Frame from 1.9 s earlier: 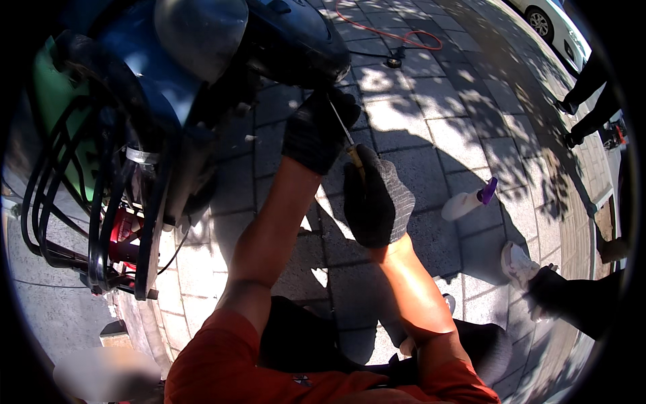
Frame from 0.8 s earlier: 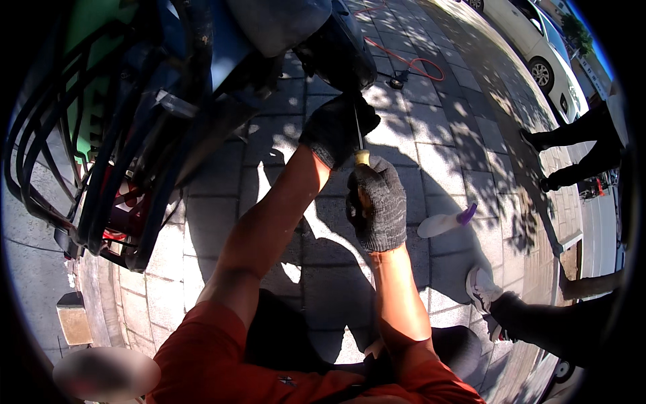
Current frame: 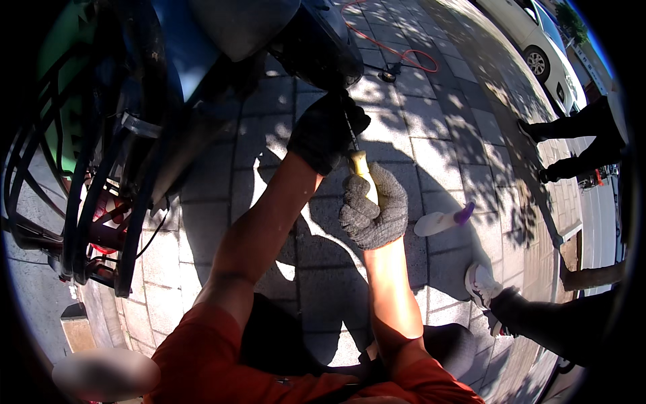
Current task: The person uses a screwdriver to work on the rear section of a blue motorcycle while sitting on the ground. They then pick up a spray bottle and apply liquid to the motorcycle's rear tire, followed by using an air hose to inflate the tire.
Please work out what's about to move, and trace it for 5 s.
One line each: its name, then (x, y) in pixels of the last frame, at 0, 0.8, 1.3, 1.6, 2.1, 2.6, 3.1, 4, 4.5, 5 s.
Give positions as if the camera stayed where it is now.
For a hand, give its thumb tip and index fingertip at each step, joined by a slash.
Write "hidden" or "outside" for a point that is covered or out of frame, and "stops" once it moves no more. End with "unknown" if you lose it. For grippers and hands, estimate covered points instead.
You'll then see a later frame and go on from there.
yellow-handled screwdriver: (358, 158) (358, 159) (359, 162) (356, 158) (358, 150) (359, 156) (360, 153) (360, 153) (353, 149) (353, 144)
scooter wheel with black tire: (321, 45) (321, 45) (321, 45) (321, 45) (321, 45) (321, 45) (321, 45) (321, 45) (321, 45) (305, 29)
left hand: (332, 94)/(341, 95) (331, 96)/(344, 94) (331, 97)/(344, 92) (331, 96)/(344, 93) (340, 94)/(351, 92) (332, 98)/(344, 94) (336, 98)/(345, 94) (333, 94)/(344, 93) (323, 89)/(334, 87) (290, 77)/(288, 56)
right hand: (379, 167)/(358, 160) (357, 182)/(362, 163) (361, 179)/(368, 160) (357, 178)/(370, 157) (378, 162)/(348, 151) (361, 171)/(371, 151) (376, 164)/(355, 154) (364, 169)/(369, 153) (374, 155)/(349, 148) (350, 158)/(358, 140)

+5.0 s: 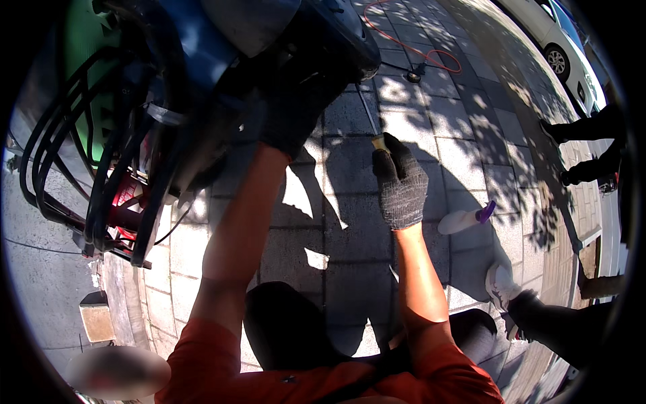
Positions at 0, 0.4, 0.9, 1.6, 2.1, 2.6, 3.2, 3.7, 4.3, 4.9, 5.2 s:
yellow-handled screwdriver: (378, 141) (370, 146) (368, 146) (365, 146) (365, 145) (371, 150) (370, 145) (371, 148) (372, 148) (374, 145) (370, 150)
scooter wheel with black tire: (331, 35) (336, 37) (350, 51) (352, 50) (345, 49) (348, 54) (343, 49) (337, 48) (332, 48) (330, 50) (325, 50)
left hand: (319, 80)/(316, 60) (346, 66)/(332, 49) (349, 59)/(334, 37) (342, 56)/(325, 34) (340, 54)/(322, 31) (339, 56)/(318, 33) (345, 56)/(324, 34) (352, 55)/(329, 31) (357, 61)/(334, 35) (362, 58)/(336, 30) (353, 61)/(332, 37)
right hand: (376, 155)/(383, 138) (372, 160)/(379, 143) (367, 160)/(379, 141) (363, 163)/(376, 142) (366, 161)/(373, 142) (376, 161)/(366, 158) (369, 160)/(380, 137) (388, 152)/(366, 142) (369, 161)/(383, 140) (373, 160)/(371, 142) (386, 154)/(361, 147)

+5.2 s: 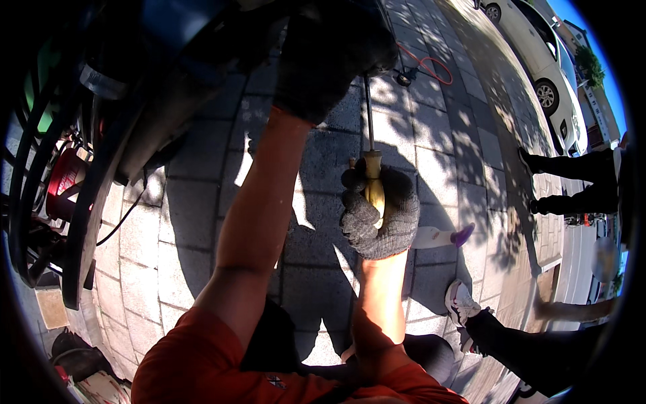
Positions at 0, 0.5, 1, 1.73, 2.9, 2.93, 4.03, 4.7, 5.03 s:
scooter wheel with black tire: (356, 28) (364, 29) (366, 31) (362, 32) (356, 26) (357, 24) (361, 30) (371, 37) (372, 37)
left hand: (384, 51)/(365, 15) (368, 41)/(358, 16) (385, 52)/(373, 14) (392, 53)/(372, 10) (356, 42)/(354, 9) (352, 43)/(352, 11) (329, 63)/(321, 32) (360, 49)/(344, 9) (366, 48)/(342, 6)
right hand: (390, 169)/(362, 153) (374, 169)/(393, 146) (378, 168)/(376, 152) (380, 166)/(397, 144) (389, 160)/(368, 140) (389, 159)/(369, 140) (388, 182)/(387, 153) (376, 168)/(389, 145) (376, 169)/(389, 145)

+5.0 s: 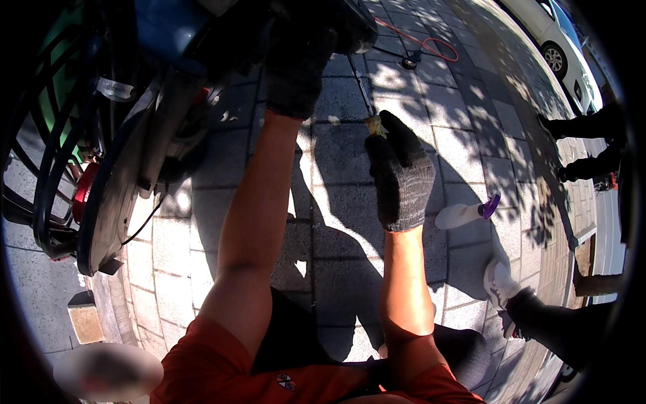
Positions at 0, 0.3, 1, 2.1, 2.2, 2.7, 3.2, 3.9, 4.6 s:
yellow-handled screwdriver: (373, 123) (372, 123) (371, 124) (359, 119) (361, 121) (360, 136) (357, 182) (347, 239) (344, 242)
left hand: (333, 28)/outside (338, 28)/outside (341, 23)/outside (347, 20)/outside (349, 18)/outside (305, 33)/(294, 9) (328, 31)/(322, 7) (301, 28)/(297, 8) (299, 23)/(293, 3)
right hand: (375, 141)/(385, 117) (375, 141)/(385, 116) (368, 143)/(383, 117) (372, 143)/(378, 122) (378, 136)/(373, 125) (382, 144)/(365, 146) (362, 185)/(355, 178) (360, 241)/(369, 232) (477, 197)/(493, 190)

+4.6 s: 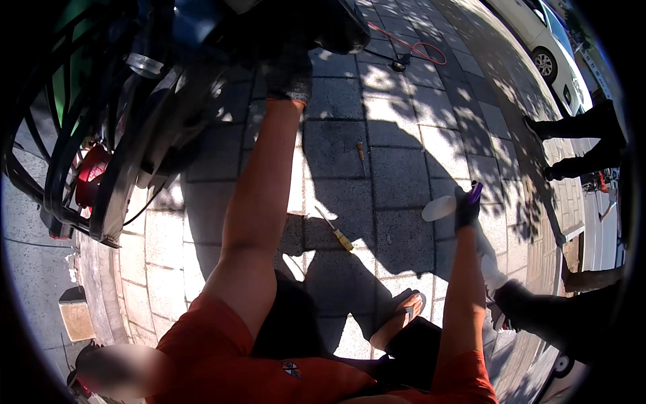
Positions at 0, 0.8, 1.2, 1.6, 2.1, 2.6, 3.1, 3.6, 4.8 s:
white spray bottle with purple nozzle: (451, 203) (311, 135) (305, 132) (303, 132) (308, 137) (314, 142) stops
scooter wheel with black tire: (329, 20) (314, 19) stops
left hand: (290, 28)/(285, 10) (247, 35)/(254, 25) unknown
right hand: (457, 186)/(473, 180) (309, 97)/(325, 80) (311, 97)/(328, 85) (311, 99)/(326, 85) (312, 107)/(324, 99) (310, 110)/(320, 104) (311, 106)/(323, 98) stops

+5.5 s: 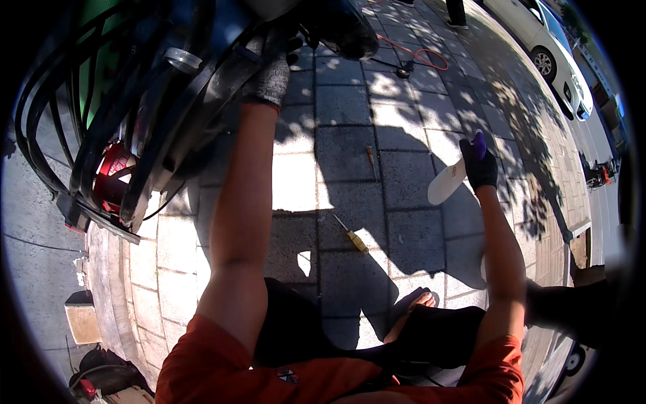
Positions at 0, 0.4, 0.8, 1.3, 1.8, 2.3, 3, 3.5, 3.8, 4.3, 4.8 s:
yellow-handled screwdriver: (350, 233) (350, 233) (350, 233) (350, 233) (350, 233) (350, 233) (350, 233) (350, 233) (350, 233) (348, 238) (351, 187)
white spray bottle with purple nozzle: (456, 173) (490, 189) (499, 183) (493, 185) (495, 183) (493, 184) (498, 187) stops
scooter wheel with black tire: (338, 23) (337, 4) outside outside outside outside hidden hidden hidden hidden hidden
left hand: (289, 36)/(273, 21) (336, 17)/(298, 4) outside (316, 11)/(283, 9) (362, 34)/(301, 23) (359, 44)/(309, 21) (317, 46)/(292, 31) (334, 50)/(319, 41) (340, 130)/(335, 124) (343, 245)/(352, 237) (318, 210)/(315, 194)
right hand: (462, 143)/(474, 135) (494, 174)/(509, 169) (503, 169)/(515, 168) (495, 170)/(504, 170) (496, 168)/(500, 175) (490, 176)/(497, 177) (495, 175)/(497, 184) (462, 212)/(465, 216) (398, 240)/(396, 230) (406, 247)/(405, 240) (359, 194)/(363, 190)

